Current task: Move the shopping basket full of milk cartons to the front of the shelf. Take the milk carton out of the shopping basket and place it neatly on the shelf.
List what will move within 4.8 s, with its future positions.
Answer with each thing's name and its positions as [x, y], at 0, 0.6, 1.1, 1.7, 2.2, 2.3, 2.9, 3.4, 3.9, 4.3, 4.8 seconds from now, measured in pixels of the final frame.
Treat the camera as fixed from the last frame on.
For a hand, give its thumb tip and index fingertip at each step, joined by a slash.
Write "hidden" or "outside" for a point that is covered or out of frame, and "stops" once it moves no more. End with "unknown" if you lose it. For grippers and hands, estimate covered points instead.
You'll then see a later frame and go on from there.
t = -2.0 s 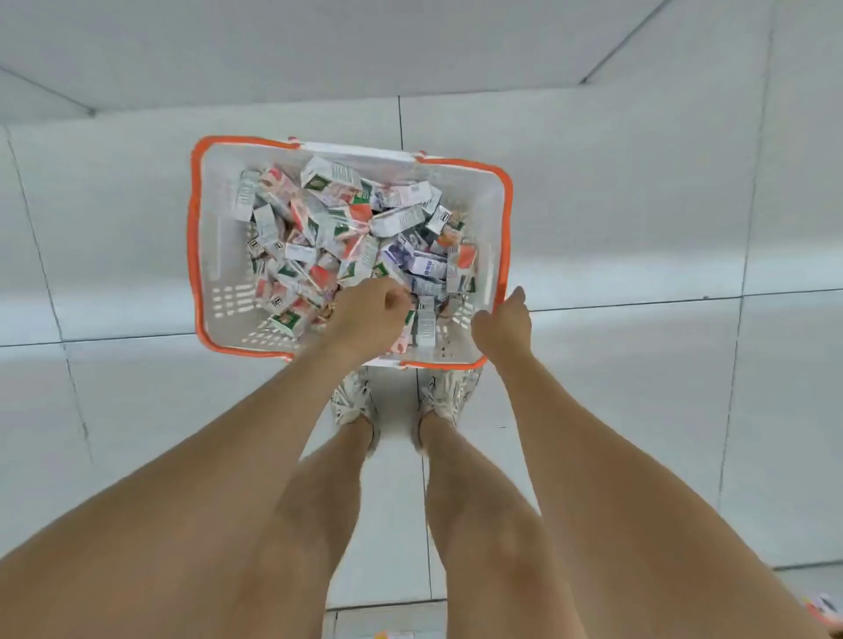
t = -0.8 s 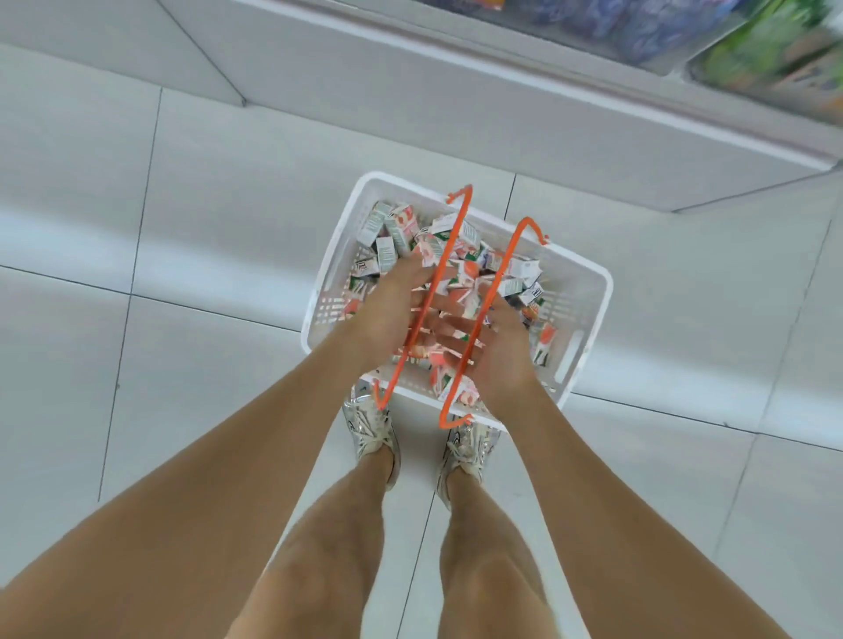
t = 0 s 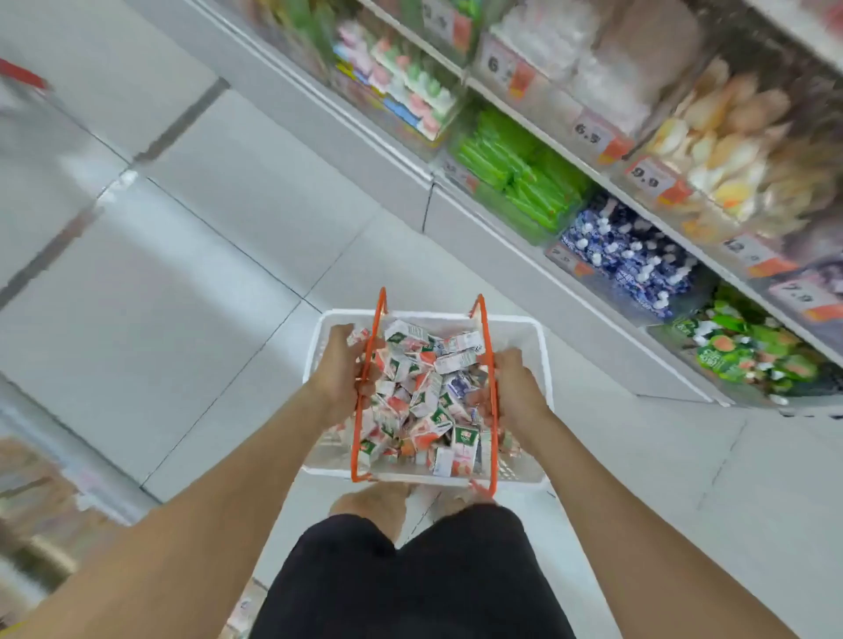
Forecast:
white shopping basket with orange handles: [428, 398] [181, 218] outside outside outside outside outside outside stops
left hand: [353, 330]/[384, 353] outside outside outside outside outside outside outside outside outside outside
right hand: [504, 359]/[478, 369] [110, 52]/[125, 45] outside outside outside outside outside outside outside outside outside

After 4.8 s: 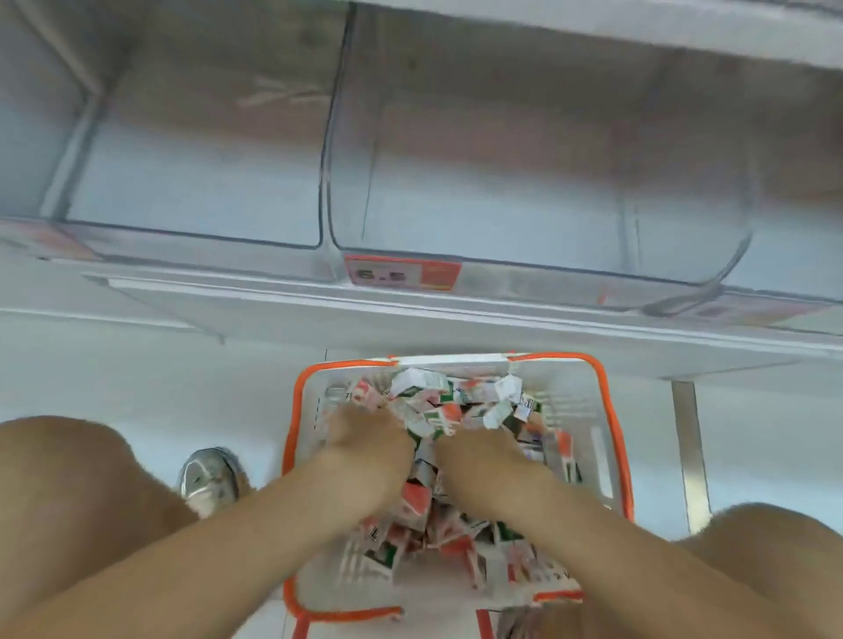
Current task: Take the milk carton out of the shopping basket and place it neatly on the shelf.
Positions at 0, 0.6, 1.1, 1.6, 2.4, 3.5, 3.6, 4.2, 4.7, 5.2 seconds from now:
pink and white peach carton: hidden hidden hidden hidden hidden [280, 412] [242, 409] outside outside outside
purple and white grape carton: hidden hidden hidden hidden [457, 443] [378, 405] [340, 421] [50, 193] [30, 174] [399, 333]
left hand: [376, 454]/[386, 441] [349, 478]/[367, 442] [404, 483]/[400, 450] [393, 491]/[413, 464] [368, 484]/[442, 461] [261, 357]/[261, 337] [233, 353]/[234, 325] outside/[8, 113] outside/[14, 186] [378, 310]/[393, 285]
right hand: [468, 467]/[458, 461] [494, 491]/[506, 518] [498, 502]/[517, 508] [512, 501]/[511, 519] [475, 447]/[478, 421] [392, 411]/[386, 391] [350, 438]/[353, 372] [93, 211]/[61, 155] [63, 185]/[39, 118] [389, 212]/[384, 232]

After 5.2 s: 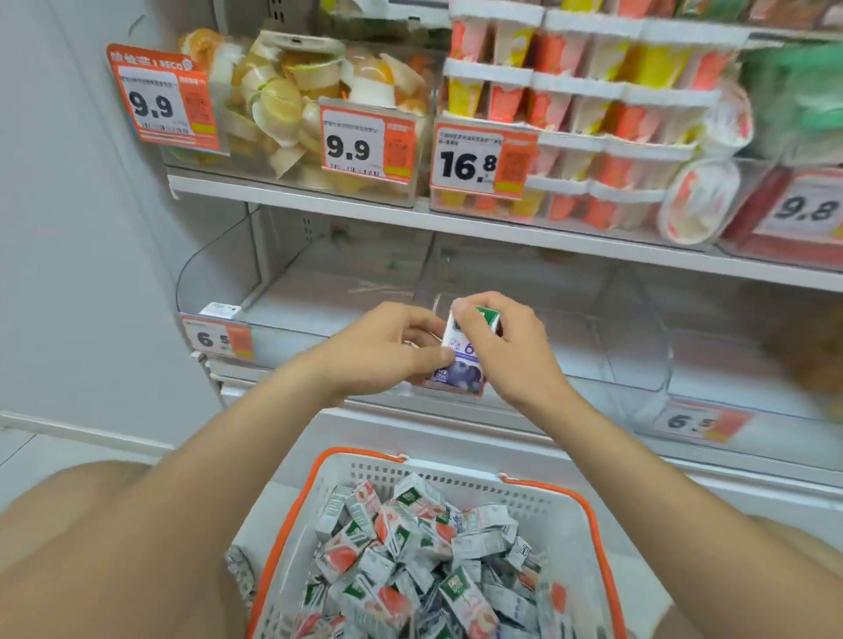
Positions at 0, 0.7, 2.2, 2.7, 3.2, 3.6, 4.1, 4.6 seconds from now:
purple and white grape carton: [465, 350] [734, 365] [709, 421] stops
left hand: [450, 351]/[457, 344] [615, 390]/[624, 372] [551, 412]/[604, 395] [589, 416]/[600, 392] [353, 361]/[357, 327] [272, 342]/[303, 335] [258, 360]/[295, 350] [375, 475]/[379, 451]
right hand: [460, 301]/[455, 316] [725, 366]/[713, 338] [759, 454]/[752, 436] [711, 425]/[718, 395] [427, 370]/[422, 347] [364, 358]/[346, 332] [363, 378]/[341, 345] [407, 482]/[414, 482]

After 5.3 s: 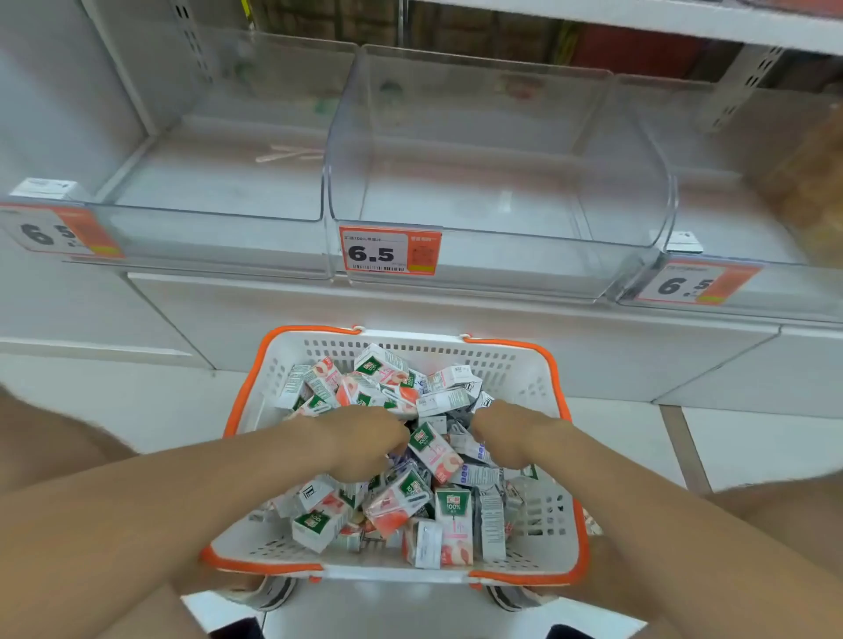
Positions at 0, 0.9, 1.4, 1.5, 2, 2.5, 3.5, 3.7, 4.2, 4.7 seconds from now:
pink and white peach carton: hidden hidden [402, 374] [404, 361] [334, 313] [117, 144] [98, 213] stops
pink and white peach carton: [454, 526] [454, 497] [459, 394] [456, 382] [401, 312] [203, 157] [158, 219] [153, 226] stops
pink and white peach carton: hidden hidden [435, 451] [435, 451] [435, 451] [435, 451] [435, 451] [435, 451] [435, 451] [414, 452]
left hand: [382, 454]/[394, 448] [379, 496]/[398, 480] [394, 342]/[416, 331] [392, 317]/[407, 309] [321, 286]/[345, 259] [65, 113]/[88, 68] [123, 212]/[142, 202] [264, 341]/[270, 350] [340, 470]/[381, 462] [342, 481]/[367, 435]
right hand: [506, 441]/[500, 447] [438, 479]/[436, 444] [446, 367]/[439, 339] [441, 349]/[435, 323] [402, 267]/[408, 248] [213, 157]/[206, 81] [171, 195]/[144, 205] [313, 347]/[296, 370] [458, 522]/[404, 525] [399, 446]/[435, 447]

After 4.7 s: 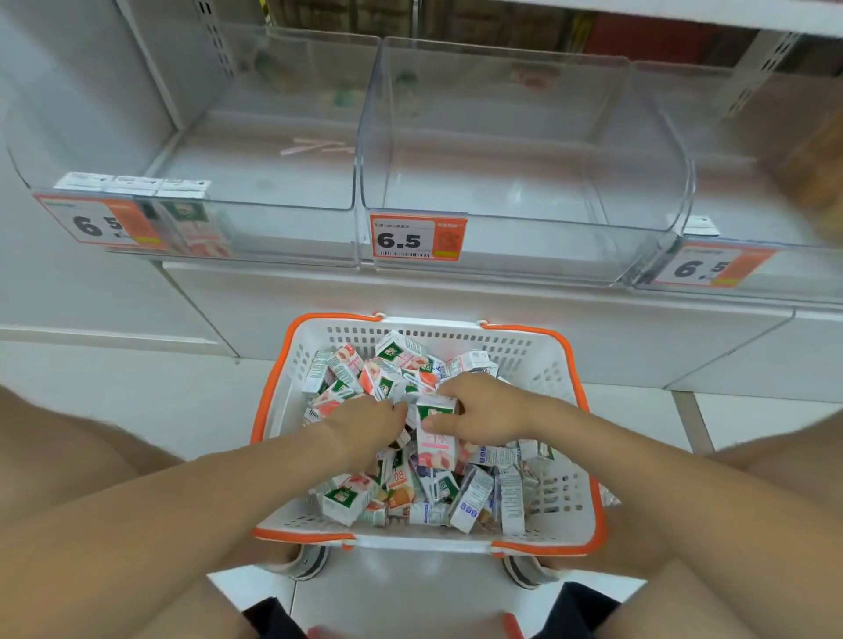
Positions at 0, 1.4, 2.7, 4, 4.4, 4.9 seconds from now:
pink and white peach carton: [436, 431] [268, 179] hidden [241, 223] stops
pink and white peach carton: hidden [147, 110] [299, 220] [286, 222] stops
pink and white peach carton: hidden hidden hidden hidden [434, 386] [404, 239]
pink and white peach carton: hidden hidden hidden [384, 384] [383, 380] [321, 277]
left hand: [369, 458]/[390, 415] [59, 91]/[38, 98] [241, 248]/[240, 214] [380, 397]/[386, 378] [395, 342]/[396, 348] [318, 227]/[315, 229]
right hand: [424, 423]/[459, 424] [249, 173]/[249, 155] [275, 183]/[264, 179] [464, 438]/[435, 413] [432, 370]/[429, 344] [384, 233]/[376, 165]

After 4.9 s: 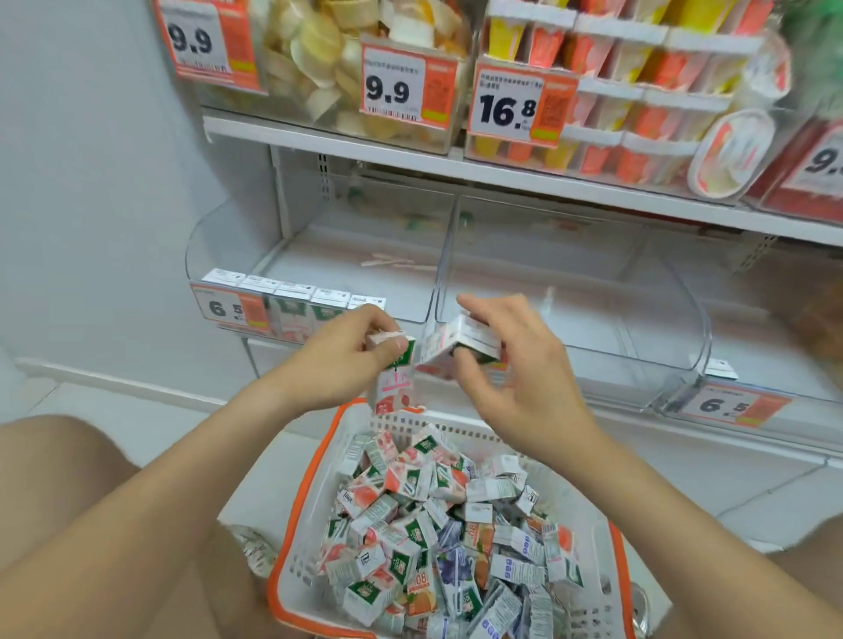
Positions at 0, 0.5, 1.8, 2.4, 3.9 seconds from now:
pink and white peach carton: [457, 347] [405, 335] [397, 336] stops
pink and white peach carton: [393, 373] [346, 337] [233, 267] stops
left hand: [404, 337]/[399, 337] [343, 302]/[342, 300] [272, 334]/[242, 287] [410, 473]/[409, 469] [429, 399]/[426, 399]
right hand: [461, 351]/[462, 302] [415, 305]/[406, 308] [265, 239]/[255, 250] [474, 497]/[452, 507] [457, 443]/[465, 427]

